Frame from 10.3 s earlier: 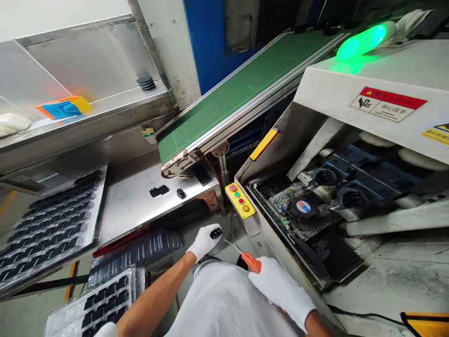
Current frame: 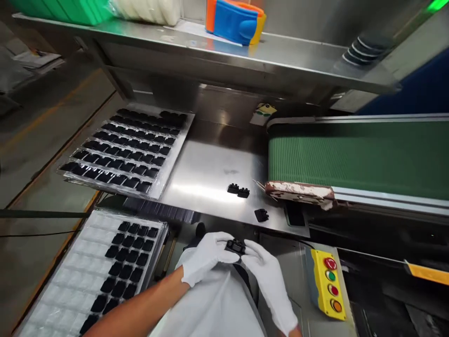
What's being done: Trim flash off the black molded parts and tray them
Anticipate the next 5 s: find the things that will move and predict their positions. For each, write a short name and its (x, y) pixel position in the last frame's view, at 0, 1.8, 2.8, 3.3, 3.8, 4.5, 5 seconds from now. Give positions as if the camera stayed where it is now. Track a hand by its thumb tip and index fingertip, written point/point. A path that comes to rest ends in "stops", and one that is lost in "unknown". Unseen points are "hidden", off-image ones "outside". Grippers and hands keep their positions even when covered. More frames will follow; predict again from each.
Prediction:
black molded part: (236, 247) (192, 139) hidden hidden hidden hidden hidden
black molded part: (261, 215) (251, 220) outside outside outside outside outside
left hand: (239, 265)/(238, 247) (200, 141)/(200, 142) outside outside outside outside outside
right hand: (242, 252)/(244, 241) (244, 211)/(245, 220) outside outside outside outside outside

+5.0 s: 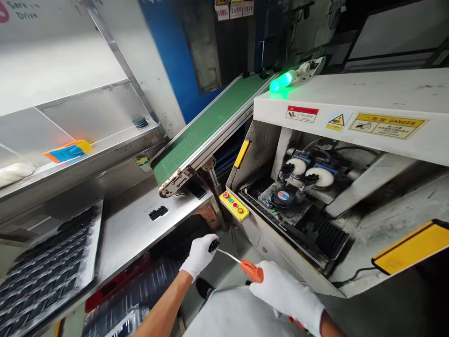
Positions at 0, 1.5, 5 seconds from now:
orange air blow gun: (252, 271) (332, 279) (332, 279)
black molded part: (213, 246) (224, 263) hidden
black molded part: (154, 215) (154, 215) (166, 215)
black molded part: (163, 211) (163, 211) (174, 213)
left hand: (215, 249)/(219, 240) (229, 255)/(229, 268) (172, 215)/(173, 212)
right hand: (261, 286)/(262, 286) (281, 277)/(275, 277) (175, 213)/(176, 212)

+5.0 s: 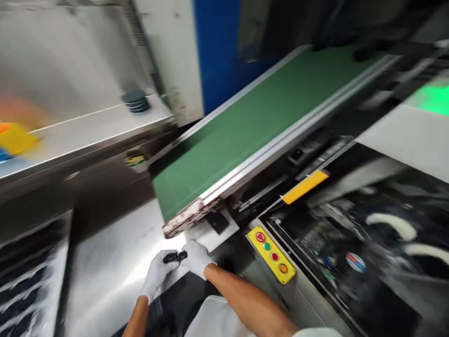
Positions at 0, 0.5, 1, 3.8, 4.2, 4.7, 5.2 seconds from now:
black molded part: (170, 257) (283, 244) (279, 236) hidden hidden hidden hidden
black molded part: (182, 256) (292, 256) hidden hidden hidden hidden hidden
black molded part: (389, 231) (389, 231) (389, 231) (148, 245) (148, 284) (159, 302) outside
black molded part: (439, 267) (439, 267) (439, 267) hidden (187, 265) (200, 279) (237, 318)
left hand: (179, 262)/(180, 254) (275, 246)/(281, 243) (268, 244)/(275, 227) (115, 250)/(128, 244) (104, 291)/(120, 293) (107, 332)/(119, 305) outside
right hand: (186, 262)/(186, 259) (284, 260)/(284, 251) unknown

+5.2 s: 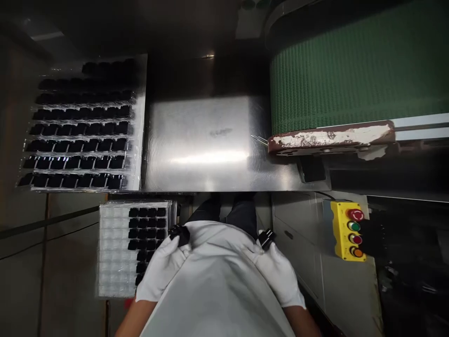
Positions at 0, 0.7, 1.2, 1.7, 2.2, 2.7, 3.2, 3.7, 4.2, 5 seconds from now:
black molded part: (180, 234) (183, 205) (150, 218) (148, 211) (196, 218) (193, 225) (178, 239) (166, 256) (168, 242) (171, 218)
black molded part: (266, 239) (258, 222) (197, 203) (199, 208) (222, 220) (219, 225) (206, 243) (200, 258) (195, 254) (228, 182)
left hand: (185, 237)/(183, 238) (184, 208)/(183, 210) (149, 217)/(150, 219) (151, 213)/(157, 212) (204, 227)/(209, 222) (197, 230)/(203, 239) (189, 238)/(187, 209) (180, 242)/(177, 233) (172, 270)/(190, 232) (183, 224)/(184, 214)
right hand: (273, 238)/(257, 236) (264, 228)/(255, 226) (194, 202)/(196, 204) (197, 208)/(196, 208) (215, 227)/(214, 221) (219, 227)/(216, 239) (205, 242)/(191, 220) (206, 245)/(182, 231) (183, 281)/(182, 241) (223, 184)/(223, 178)

